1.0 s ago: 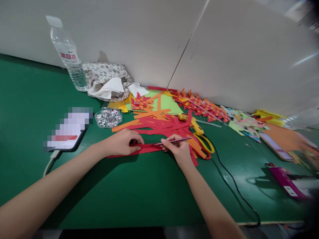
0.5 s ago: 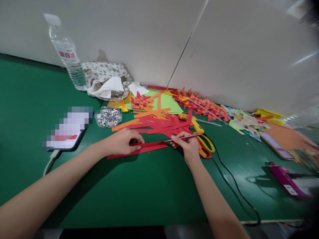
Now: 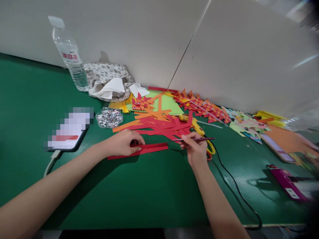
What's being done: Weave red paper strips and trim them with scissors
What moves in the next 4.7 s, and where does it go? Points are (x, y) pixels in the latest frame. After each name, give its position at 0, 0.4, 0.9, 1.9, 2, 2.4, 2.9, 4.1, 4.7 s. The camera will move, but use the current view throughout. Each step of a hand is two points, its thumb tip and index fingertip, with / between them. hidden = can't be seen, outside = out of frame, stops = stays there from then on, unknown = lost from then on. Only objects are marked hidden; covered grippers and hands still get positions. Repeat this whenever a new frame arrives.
dark red pen: (194, 139) (166, 144) (172, 141) (170, 145) (170, 145) (170, 147) (169, 146) (193, 142) (170, 145)
right hand: (181, 135)/(185, 140) (152, 144)/(158, 146) (162, 140)/(166, 144) (158, 145)/(163, 148) (158, 145)/(162, 147) (156, 147)/(160, 150) (157, 146)/(161, 148) (178, 139)/(183, 143) (158, 145)/(162, 148)

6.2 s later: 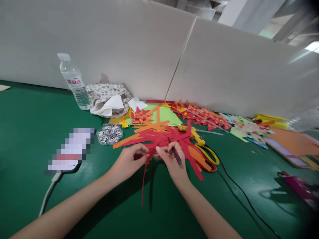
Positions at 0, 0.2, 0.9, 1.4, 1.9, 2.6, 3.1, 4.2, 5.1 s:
dark red pen: (176, 154) (172, 152) (175, 154) (180, 153) (173, 158) (170, 165) (177, 150) (176, 149) (171, 153)
red paper strip: (146, 167) (147, 166) (149, 165) (147, 165) (154, 167) (132, 139) (140, 155) (137, 161) (133, 158)
red paper strip: (151, 155) (152, 154) (158, 158) (161, 156) (157, 166) (134, 142) (141, 157) (138, 162) (134, 160)
left hand: (150, 156)/(149, 156) (148, 157)/(149, 156) (151, 160)/(149, 157) (150, 151)/(145, 156) (156, 153)/(153, 161) (130, 129)/(130, 131) (147, 140)/(145, 142) (143, 143)/(140, 145) (141, 142)/(137, 145)
right hand: (158, 149)/(169, 151) (154, 149)/(167, 150) (159, 153)/(168, 152) (162, 149)/(173, 151) (154, 157)/(166, 156) (152, 162)/(161, 166) (179, 157)/(168, 142) (174, 149)/(172, 156) (170, 154)/(171, 141)

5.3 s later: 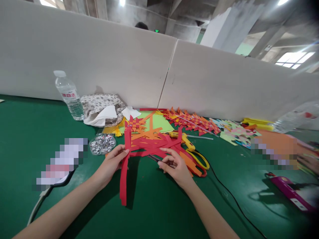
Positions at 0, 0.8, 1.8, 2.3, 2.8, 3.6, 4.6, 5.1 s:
dark red pen: (160, 161) (144, 119) stops
red paper strip: (124, 167) (125, 167) (125, 166) (128, 165) (135, 171) (135, 168) (132, 177) (133, 173)
red paper strip: (125, 169) (126, 168) (126, 167) (131, 169) (136, 172) (137, 171) (139, 171) (144, 150)
left hand: (131, 150)/(129, 153) (132, 150)/(130, 151) (133, 151)/(129, 153) (133, 152)/(131, 152) (139, 160)/(136, 153) (139, 162)/(135, 153) (141, 160)/(135, 165) (140, 159)/(136, 162)
right hand: (159, 162)/(160, 151) (153, 122)/(152, 120) (191, 150)/(190, 146) (177, 141)/(181, 140) (172, 148)/(169, 142) (150, 159)/(143, 148) (147, 165)/(148, 152) (148, 162)/(151, 152)

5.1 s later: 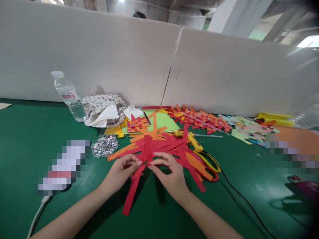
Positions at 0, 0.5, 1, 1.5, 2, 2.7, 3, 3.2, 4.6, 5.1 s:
red paper strip: (137, 178) (140, 171) stops
red paper strip: (147, 153) (143, 157) (142, 171) (150, 170) (151, 170) (157, 164) (156, 165) (155, 167) (148, 182) (149, 181)
left hand: (143, 162)/(140, 166) (146, 173)/(147, 168) (147, 175)/(140, 180) (150, 178)/(145, 185) (150, 178)/(146, 185) (150, 177)/(148, 183) (150, 176)/(148, 182) (151, 181)/(145, 186) (151, 182)/(145, 190) (151, 181)/(144, 189)
right hand: (152, 166)/(155, 155) (148, 169)/(153, 155) (146, 175)/(155, 152) (153, 164)/(160, 150) (154, 161)/(161, 150) (166, 151)/(174, 148) (165, 152)/(174, 149) (163, 154)/(171, 150) (155, 162)/(157, 158) (177, 162)/(179, 159)

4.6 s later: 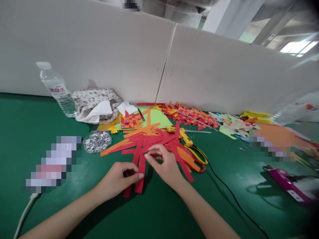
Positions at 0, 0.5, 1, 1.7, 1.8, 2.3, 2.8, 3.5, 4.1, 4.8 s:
red paper strip: (141, 174) (141, 173) (141, 173) (141, 172) (141, 173) (141, 172) (136, 160) (136, 159) (139, 154) (133, 147)
red and yellow scissors: (196, 156) (199, 157) (190, 153) (196, 148) (197, 145) (195, 141) (160, 144) (142, 158) (147, 155) (153, 157)
left hand: (144, 174)/(137, 181) (143, 173)/(137, 180) (143, 172)/(136, 179) (143, 171)/(137, 178) (143, 171)/(137, 178) (143, 171)/(137, 178) (140, 160)/(133, 165) (141, 160)/(136, 163) (143, 170)/(140, 171) (139, 158)/(134, 162)
right hand: (148, 155)/(150, 152) (169, 155)/(171, 153) (199, 163)/(194, 156) (213, 158)/(216, 153) (207, 155)/(214, 151) (184, 150)/(202, 149) (154, 152)/(167, 142) (137, 174)/(148, 150) (142, 168)/(153, 148) (144, 165)/(153, 149)

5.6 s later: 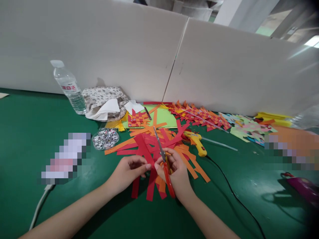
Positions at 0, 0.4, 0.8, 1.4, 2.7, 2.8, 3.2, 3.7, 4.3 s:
red paper strip: (145, 151) (148, 153) (146, 155) (146, 155) (147, 160) (149, 163) (155, 173) (157, 171) (157, 168)
red and yellow scissors: (164, 160) (161, 161) (160, 164) (161, 165) (162, 163) (162, 162) (164, 155) (170, 151) (170, 151)
left hand: (153, 167)/(149, 170) (149, 161)/(147, 160) (145, 155)/(144, 157) (145, 156)/(142, 159) (148, 161)/(144, 162) (150, 166)/(145, 165) (154, 177)/(151, 176) (151, 174)/(153, 176) (154, 178)/(153, 180)
right hand: (153, 167)/(161, 152) (155, 169)/(158, 153) (154, 172)/(155, 155) (155, 173)/(155, 155) (153, 172)/(156, 154) (152, 171)/(157, 153) (153, 168)/(159, 152) (158, 160)/(165, 148) (156, 163)/(164, 147)

